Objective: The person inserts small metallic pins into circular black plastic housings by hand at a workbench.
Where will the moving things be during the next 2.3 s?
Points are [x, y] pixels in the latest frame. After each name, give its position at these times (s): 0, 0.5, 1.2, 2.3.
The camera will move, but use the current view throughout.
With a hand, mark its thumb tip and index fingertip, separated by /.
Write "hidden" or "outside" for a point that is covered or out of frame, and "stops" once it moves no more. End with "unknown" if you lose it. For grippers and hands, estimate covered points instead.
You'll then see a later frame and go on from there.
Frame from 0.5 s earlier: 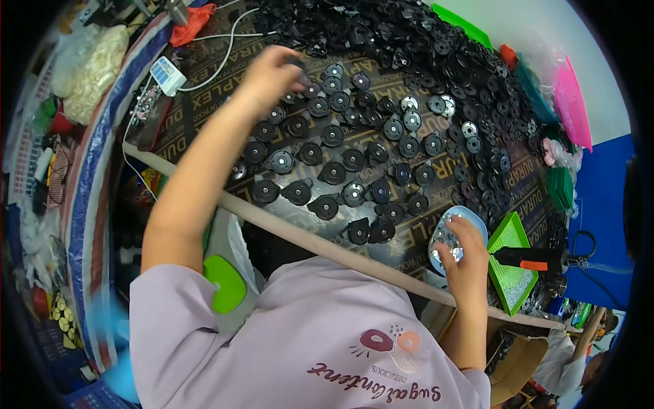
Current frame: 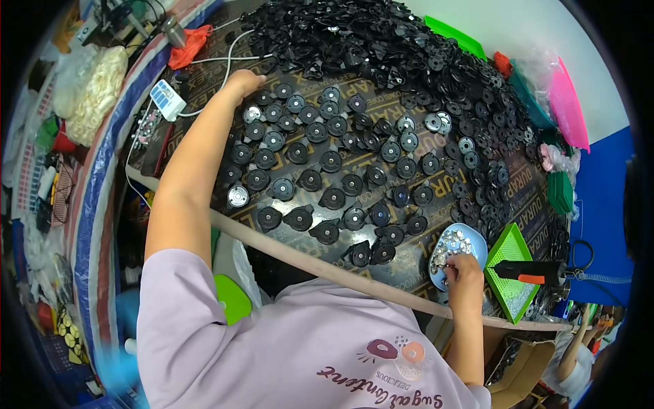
round black plastic housing: hidden hidden [433, 228] [416, 226]
small metal pin: hidden [451, 270] [439, 241] hidden
left hand: [267, 80]/[259, 85] [261, 68]/[257, 61] [425, 225]/[443, 212] [419, 226]/[426, 204]
right hand: [450, 271]/[453, 262] [455, 270]/[458, 267] [446, 240]/[439, 235] [450, 205]/[454, 203]

